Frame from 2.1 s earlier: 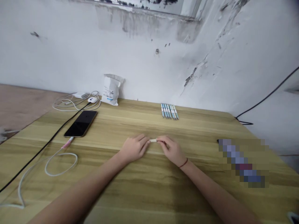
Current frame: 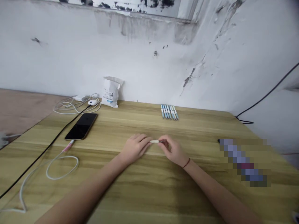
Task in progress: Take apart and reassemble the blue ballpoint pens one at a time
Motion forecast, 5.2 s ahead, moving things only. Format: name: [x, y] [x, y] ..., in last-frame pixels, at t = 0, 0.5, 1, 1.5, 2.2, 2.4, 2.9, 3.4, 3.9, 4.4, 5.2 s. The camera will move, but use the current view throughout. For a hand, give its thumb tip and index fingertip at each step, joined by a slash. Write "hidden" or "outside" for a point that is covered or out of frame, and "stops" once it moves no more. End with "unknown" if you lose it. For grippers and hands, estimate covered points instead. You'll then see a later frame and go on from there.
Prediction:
cream-white ballpoint pen: [152, 141] [153, 142] [153, 143] [153, 137] [193, 120] [184, 118] [178, 117] [179, 115] stops
left hand: [150, 144]/[152, 140] [150, 144]/[152, 140] [150, 144]/[151, 142] [142, 136]/[142, 137] [142, 137]/[143, 127] [141, 137]/[142, 132] [138, 136]/[137, 135] [139, 139]/[134, 145] [140, 140]/[136, 142] [140, 140]/[136, 142] [134, 130]/[132, 133]
right hand: [160, 144]/[159, 142] [161, 145]/[159, 145] [159, 145]/[160, 149] [167, 139]/[164, 139] [196, 126]/[195, 130] [187, 124]/[187, 128] [181, 121]/[182, 125] unknown

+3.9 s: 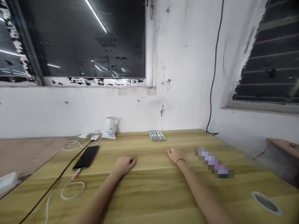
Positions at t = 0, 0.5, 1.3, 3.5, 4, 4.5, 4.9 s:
bunch of blue and white pens: [156, 136] [156, 136] [156, 136] [148, 142] [144, 144] [142, 147] [140, 149]
left hand: [136, 159]/[133, 164] [136, 159]/[134, 164] [131, 153]/[129, 157] [144, 135]/[142, 134] [139, 137]/[142, 135] unknown

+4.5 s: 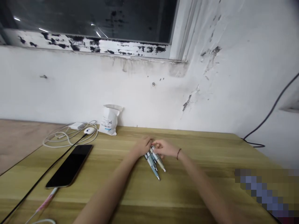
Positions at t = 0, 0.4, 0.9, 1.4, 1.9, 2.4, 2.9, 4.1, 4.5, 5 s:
cream-white ballpoint pen: hidden hidden hidden [156, 143] [157, 142] [159, 146] [162, 148] [161, 147] [161, 149] [162, 150]
bunch of blue and white pens: [153, 159] [150, 159] [148, 159] [150, 160] [149, 160] [150, 161] [152, 159] [127, 152] stops
right hand: [153, 152]/[151, 149] [150, 154]/[152, 142] [153, 150]/[153, 146] [155, 151]/[154, 149] [157, 152]/[154, 150] [145, 187]/[151, 154] [162, 158]/[159, 150] [168, 152]/[167, 152] [170, 151]/[167, 153] [169, 152]/[170, 154]

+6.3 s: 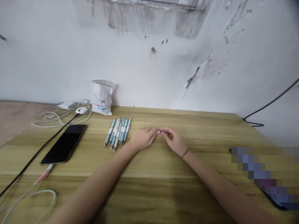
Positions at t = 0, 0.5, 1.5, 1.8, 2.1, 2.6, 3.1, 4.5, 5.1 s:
cream-white ballpoint pen: [158, 132] [156, 132] [155, 131] [155, 127] [155, 126] [156, 128] [157, 128] [157, 129] [160, 127]
left hand: [156, 134]/[158, 130] [154, 134]/[155, 130] [155, 134]/[155, 131] [152, 130]/[156, 125] [153, 129]/[156, 124] [153, 130]/[155, 127] [154, 131]/[156, 128] [153, 131]/[156, 127] [150, 128]/[153, 126]
right hand: [162, 133]/[160, 131] [163, 132]/[161, 132] [162, 132]/[160, 131] [167, 127]/[166, 126] [166, 128]/[166, 127] [166, 129]/[166, 127] [164, 131]/[163, 128] [164, 131]/[163, 133] [170, 127]/[168, 126]

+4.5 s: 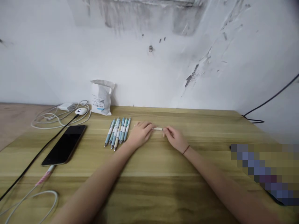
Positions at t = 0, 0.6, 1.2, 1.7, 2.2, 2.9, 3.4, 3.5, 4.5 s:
cream-white ballpoint pen: [156, 129] [160, 126] [158, 127] [164, 119] [165, 116] stops
blue ballpoint pen: [127, 130] [127, 130] [127, 130] [127, 130] [127, 130] [138, 124] [145, 120] [147, 118] [157, 131]
left hand: [153, 130]/[156, 127] [150, 127]/[153, 125] [149, 127]/[151, 125] [148, 128]/[152, 125] [149, 130]/[153, 128] [132, 123]/[132, 124] [141, 112]/[141, 114] [142, 114]/[141, 114] [152, 130]/[154, 130]
right hand: [164, 130]/[163, 132] [170, 126]/[168, 125] [169, 127]/[168, 131] [170, 127]/[170, 127] [165, 123]/[165, 120] [158, 130]/[155, 128] [153, 131]/[151, 131] [156, 129]/[154, 127] [171, 132]/[166, 132]

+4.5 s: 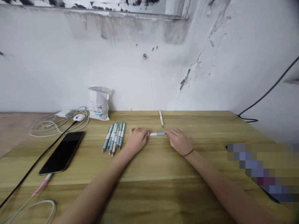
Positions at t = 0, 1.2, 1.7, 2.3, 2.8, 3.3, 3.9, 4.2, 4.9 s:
left hand: [150, 133]/[152, 133] [157, 140]/[157, 138] [157, 141]/[158, 137] [157, 140]/[157, 137] [154, 140]/[159, 134] [154, 139]/[157, 135] [156, 141]/[159, 136] [156, 141]/[159, 137] [156, 140]/[155, 136]
right hand: [168, 134]/[164, 135] [162, 137]/[161, 140] [162, 137]/[160, 139] [162, 138]/[160, 136] [162, 138]/[159, 135] [164, 137]/[162, 135] [163, 137]/[161, 136] stops

